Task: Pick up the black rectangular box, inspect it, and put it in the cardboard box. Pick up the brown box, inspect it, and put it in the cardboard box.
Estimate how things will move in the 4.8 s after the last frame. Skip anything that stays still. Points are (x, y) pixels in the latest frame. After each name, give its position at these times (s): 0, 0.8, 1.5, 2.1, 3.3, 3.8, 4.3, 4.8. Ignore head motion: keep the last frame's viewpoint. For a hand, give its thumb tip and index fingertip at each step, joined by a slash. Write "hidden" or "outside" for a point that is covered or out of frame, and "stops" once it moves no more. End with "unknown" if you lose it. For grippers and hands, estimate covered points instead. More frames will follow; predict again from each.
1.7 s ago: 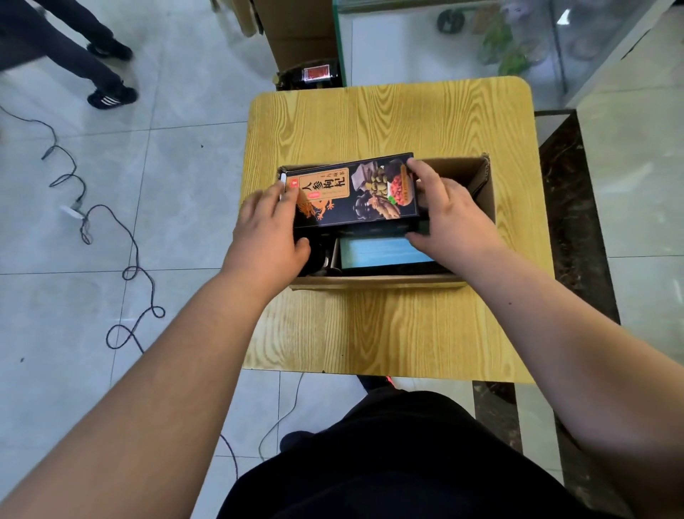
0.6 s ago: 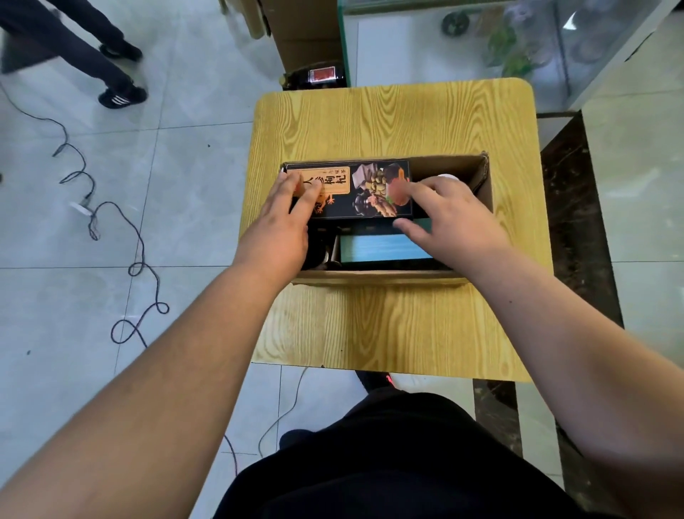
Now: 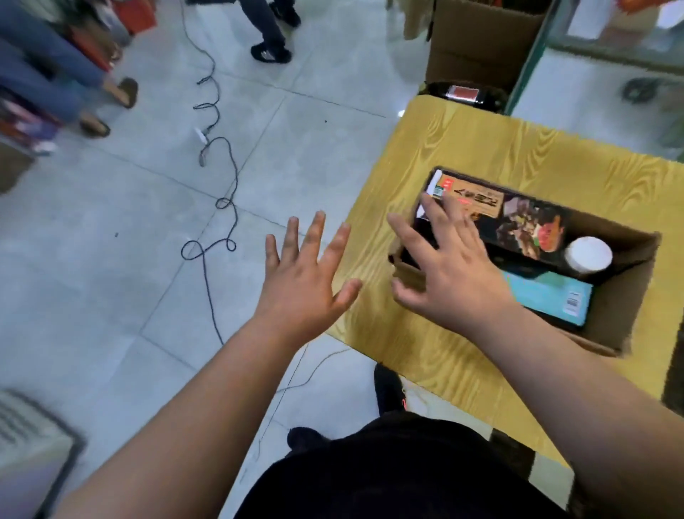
left hand: (357, 277)/(341, 223) outside unknown
right hand: (391, 278)/(394, 212) outside unknown

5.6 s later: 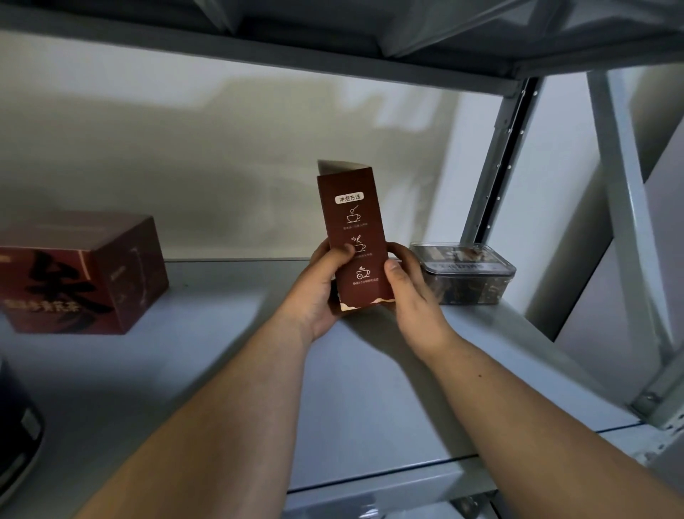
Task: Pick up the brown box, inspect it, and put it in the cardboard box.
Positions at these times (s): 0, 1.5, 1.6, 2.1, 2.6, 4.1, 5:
brown ginger tea box: (355, 238) (354, 239) (352, 243) (355, 241) (353, 241) (359, 247) (412, 360)
left hand: (358, 250)/(358, 240) (299, 205)/(310, 197) (286, 212)/(298, 205) (312, 213)/(300, 205) (339, 237)/(335, 225) (340, 251)/(341, 248) (361, 389)/(365, 331)
right hand: (385, 259)/(377, 243) (374, 304)/(396, 243) (374, 303)/(397, 242) (369, 299)/(395, 238) (379, 271)/(367, 240) (382, 259)/(378, 242) (461, 414)/(475, 348)

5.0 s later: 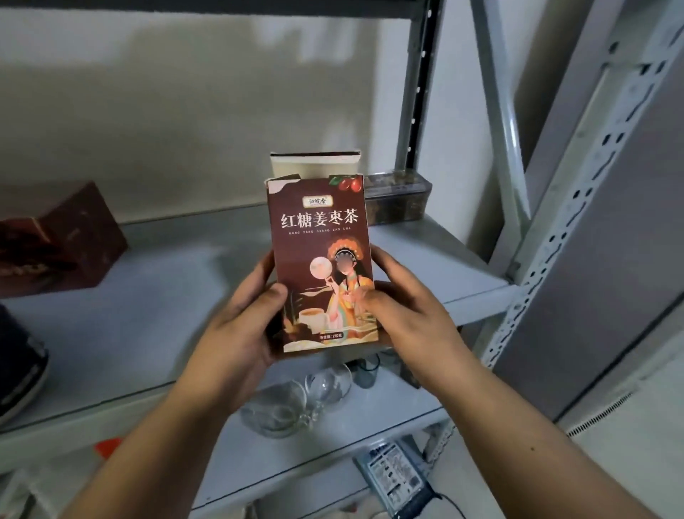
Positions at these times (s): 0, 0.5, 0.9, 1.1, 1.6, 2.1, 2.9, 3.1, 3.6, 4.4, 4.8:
brown ginger tea box: (322, 262) (495, 387) outside hidden hidden hidden hidden hidden hidden hidden hidden
left hand: (284, 287)/(289, 249) (432, 405)/(438, 338) outside unknown
right hand: (354, 291)/(360, 245) (532, 446)/(572, 389) outside unknown

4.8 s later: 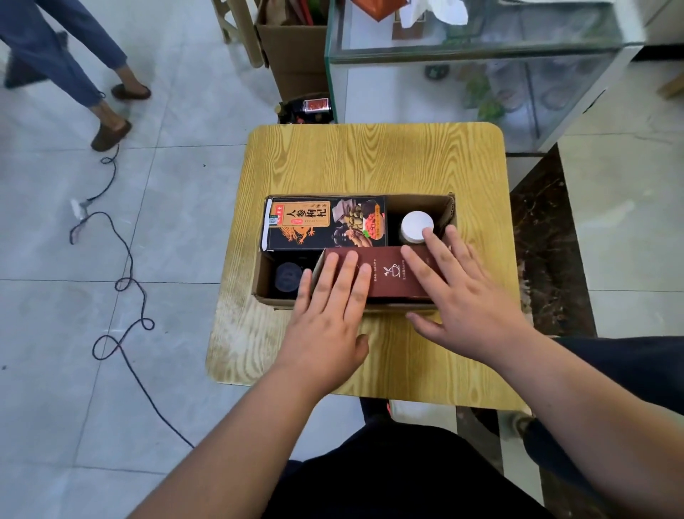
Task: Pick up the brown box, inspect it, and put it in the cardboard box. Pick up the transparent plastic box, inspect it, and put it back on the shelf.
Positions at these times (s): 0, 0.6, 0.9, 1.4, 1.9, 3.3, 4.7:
left hand: (361, 340)/(357, 268) (256, 390)/(216, 327) outside outside unknown
right hand: (407, 312)/(409, 244) (282, 381)/(247, 315) outside/(21, 494) outside unknown

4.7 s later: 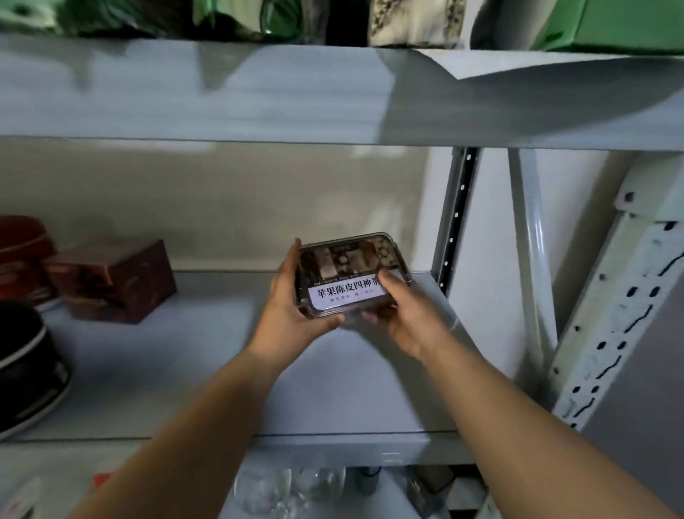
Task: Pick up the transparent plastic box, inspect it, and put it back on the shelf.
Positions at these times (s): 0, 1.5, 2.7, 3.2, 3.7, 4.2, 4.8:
transparent plastic box of dried herbs: (351, 275) (337, 294) (321, 279) (336, 287) (343, 286) (335, 286) (322, 296)
left hand: (346, 320)/(302, 244) (311, 291)/(304, 286) (268, 268)/(309, 274) (283, 291)/(312, 287) (294, 285)/(313, 289) (299, 291)/(312, 291) (284, 281)/(321, 289)
right hand: (376, 275)/(368, 274) (387, 282)/(361, 286) (346, 305)/(386, 252) (356, 301)/(383, 259) (370, 289)/(369, 276) (348, 304)/(383, 257) (321, 338)/(326, 282)

